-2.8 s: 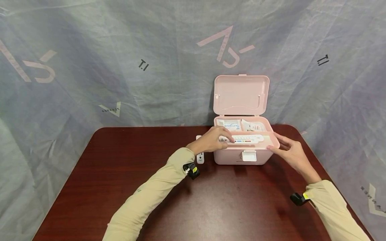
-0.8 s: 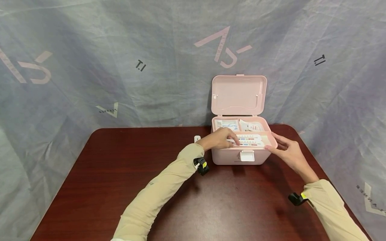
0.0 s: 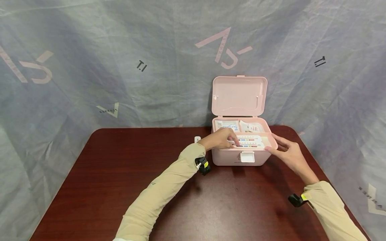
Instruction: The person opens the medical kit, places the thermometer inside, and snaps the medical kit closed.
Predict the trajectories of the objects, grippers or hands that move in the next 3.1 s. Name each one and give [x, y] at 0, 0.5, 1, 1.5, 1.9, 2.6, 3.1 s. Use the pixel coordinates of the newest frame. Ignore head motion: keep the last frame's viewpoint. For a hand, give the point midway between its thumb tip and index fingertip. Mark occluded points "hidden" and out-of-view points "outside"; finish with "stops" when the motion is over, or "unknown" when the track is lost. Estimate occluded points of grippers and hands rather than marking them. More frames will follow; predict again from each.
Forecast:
left hand: [236, 147] [236, 147] [236, 147] [236, 147] [236, 147] [234, 143] [232, 137]

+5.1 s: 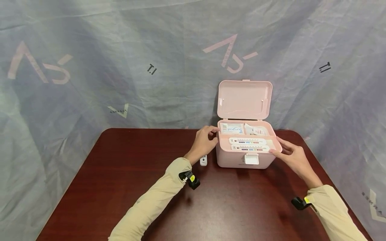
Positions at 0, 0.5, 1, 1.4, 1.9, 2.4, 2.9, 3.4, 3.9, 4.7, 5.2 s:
left hand: [219, 134] [215, 136] [212, 140] [211, 143] [210, 146] [208, 147] [207, 150] [206, 152] [207, 153] [206, 155] [206, 157]

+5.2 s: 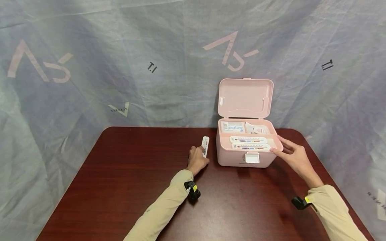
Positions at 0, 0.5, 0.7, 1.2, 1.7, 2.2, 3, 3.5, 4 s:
white thermometer in case: [204, 149] [205, 147] [205, 147] [203, 146] [203, 144] [202, 143] [203, 138] stops
left hand: [207, 156] [205, 154] [205, 154] [203, 153] [202, 151] [201, 151] [201, 146] stops

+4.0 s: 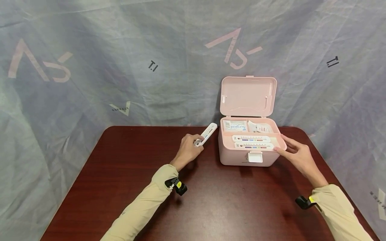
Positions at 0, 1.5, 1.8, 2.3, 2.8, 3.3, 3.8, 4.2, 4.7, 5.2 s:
white thermometer in case: [206, 135] [209, 132] [210, 132] [214, 132] [216, 131] [217, 131] [219, 131] [222, 131] [226, 132] [228, 133]
left hand: [204, 143] [207, 141] [208, 140] [211, 140] [213, 140] [214, 139] [215, 139] [218, 139] [221, 139] [222, 140]

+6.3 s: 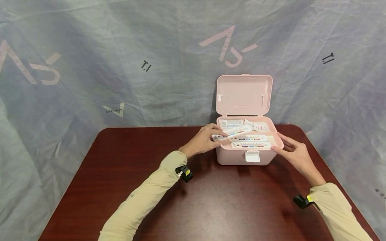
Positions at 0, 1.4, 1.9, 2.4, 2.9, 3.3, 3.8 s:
white thermometer in case: [232, 133] [241, 135] [243, 136] [244, 136] [246, 137] [248, 139] [250, 140]
left hand: [224, 140] [233, 142] [234, 141] [234, 141] [236, 141] [238, 142] [240, 143]

